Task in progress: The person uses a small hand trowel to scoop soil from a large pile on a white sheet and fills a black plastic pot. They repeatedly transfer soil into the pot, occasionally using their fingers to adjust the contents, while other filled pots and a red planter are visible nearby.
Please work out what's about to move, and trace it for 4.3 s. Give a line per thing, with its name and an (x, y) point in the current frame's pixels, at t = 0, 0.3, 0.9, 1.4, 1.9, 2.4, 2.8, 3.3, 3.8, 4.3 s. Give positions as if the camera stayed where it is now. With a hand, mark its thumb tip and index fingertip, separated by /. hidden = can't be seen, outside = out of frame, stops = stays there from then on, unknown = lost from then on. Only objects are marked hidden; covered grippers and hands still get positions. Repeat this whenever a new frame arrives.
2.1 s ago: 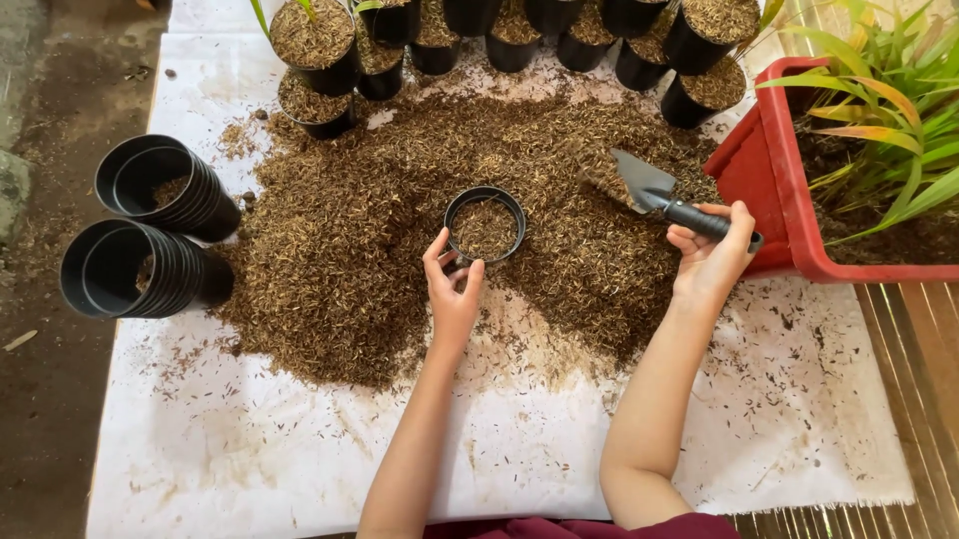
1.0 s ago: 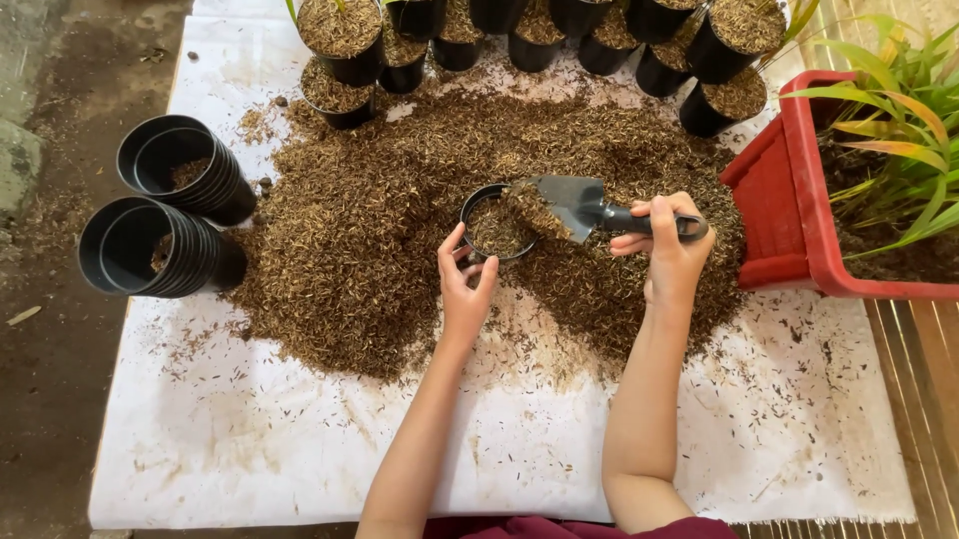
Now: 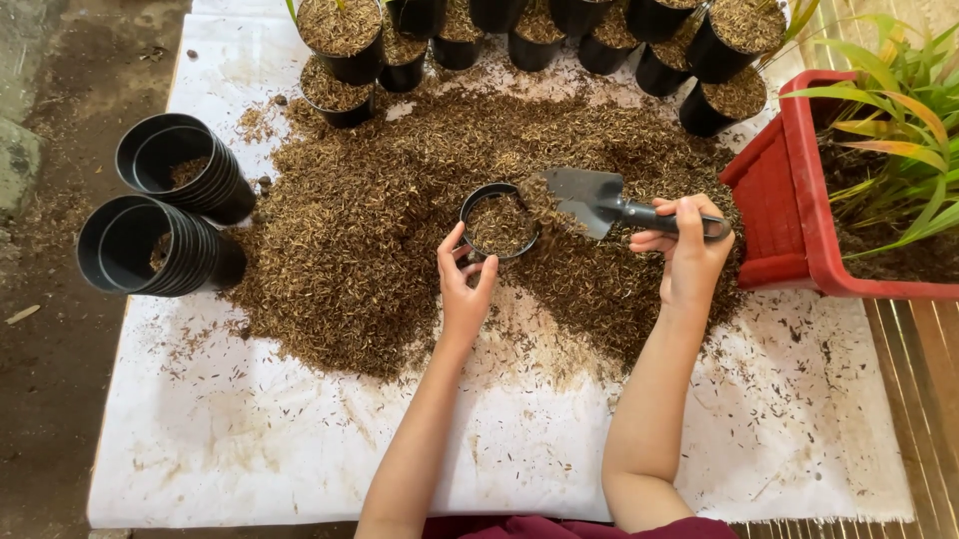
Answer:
small metal hand trowel with black handle: (626, 211) (657, 195) (627, 204) (647, 166) (602, 208) (581, 213) (572, 213) (578, 210) (588, 206) (573, 212)
right hand: (692, 199)/(667, 217) (718, 203)/(700, 210) (631, 227)/(655, 193) (647, 193)/(651, 183) (554, 209)/(575, 187) (559, 204)/(566, 187) (560, 206)/(557, 190) (565, 205)/(566, 197) (578, 200)/(577, 186) (563, 210)/(568, 191)

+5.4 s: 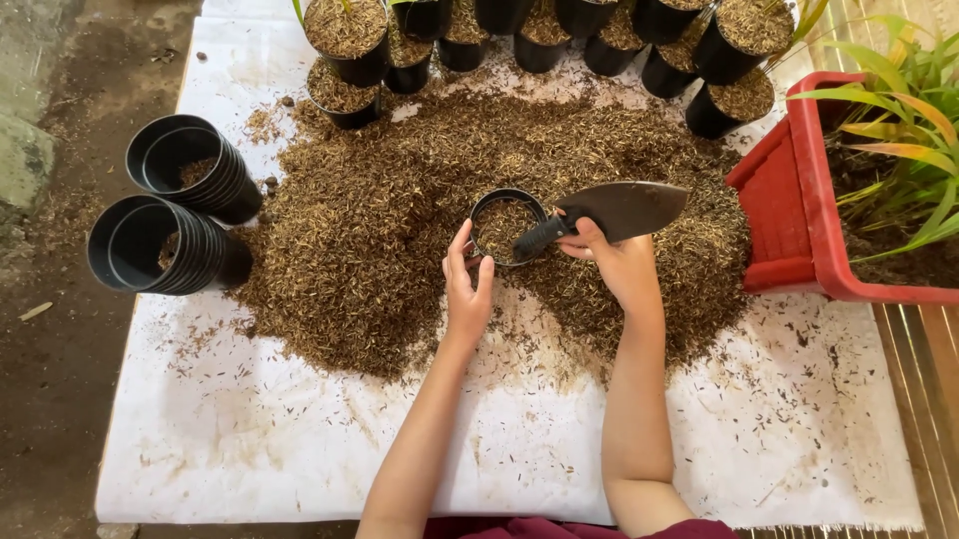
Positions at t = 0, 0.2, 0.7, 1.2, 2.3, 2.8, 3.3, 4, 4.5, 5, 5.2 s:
small metal hand trowel with black handle: (590, 217) (588, 216) (580, 212) (575, 209) (571, 211) (573, 215) (588, 204) (642, 208) (627, 211) stops
left hand: (488, 256)/(469, 222) (488, 256)/(470, 223) (504, 259)/(468, 221) (485, 251)/(451, 220) (486, 256)/(502, 247) (488, 258)/(499, 247) (489, 259)/(501, 247) (490, 259)/(501, 248) (489, 259)/(502, 249) (488, 259)/(504, 255) (488, 260)/(505, 258)
right hand: (584, 215)/(582, 203) (580, 211)/(579, 196) (576, 212)/(579, 190) (568, 208)/(575, 187) (571, 213)/(581, 186) (572, 215)/(578, 187) (588, 204)/(588, 180) (640, 212)/(687, 172) (641, 217)/(649, 189) (543, 227)/(519, 225) (536, 236)/(514, 234)

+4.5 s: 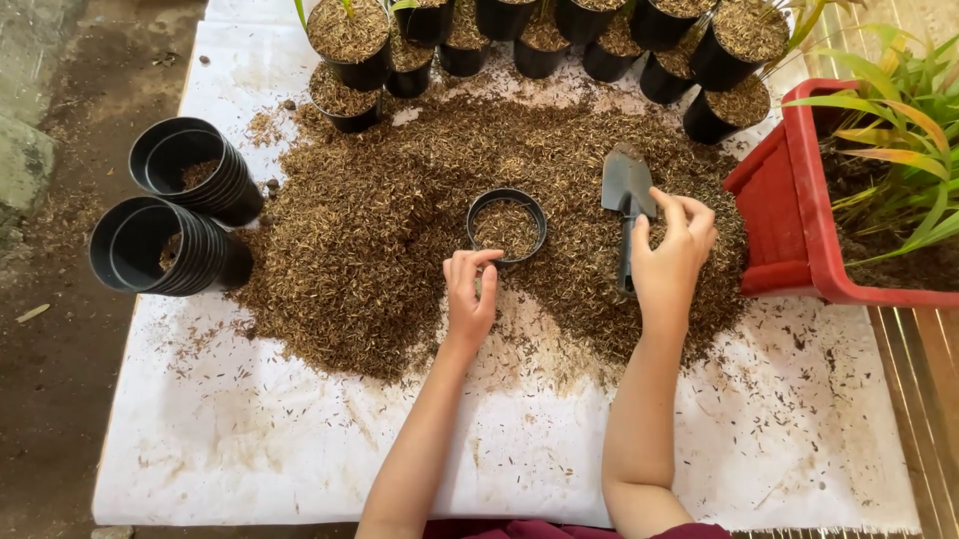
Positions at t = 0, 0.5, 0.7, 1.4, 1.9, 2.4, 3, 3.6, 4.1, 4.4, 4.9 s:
left hand: (491, 261)/(504, 252) (490, 262)/(506, 258) (490, 263)/(507, 260) (489, 265)/(504, 263) (493, 259)/(469, 232) (496, 260)/(468, 229) (481, 253)/(474, 227) stops
right hand: (642, 220)/(649, 193) (544, 230)/(521, 228) (538, 239)/(516, 237) (533, 241)/(508, 227) (528, 240)/(509, 235) (530, 242)/(512, 240) (518, 235)/(502, 238) (517, 238)/(501, 248) stops

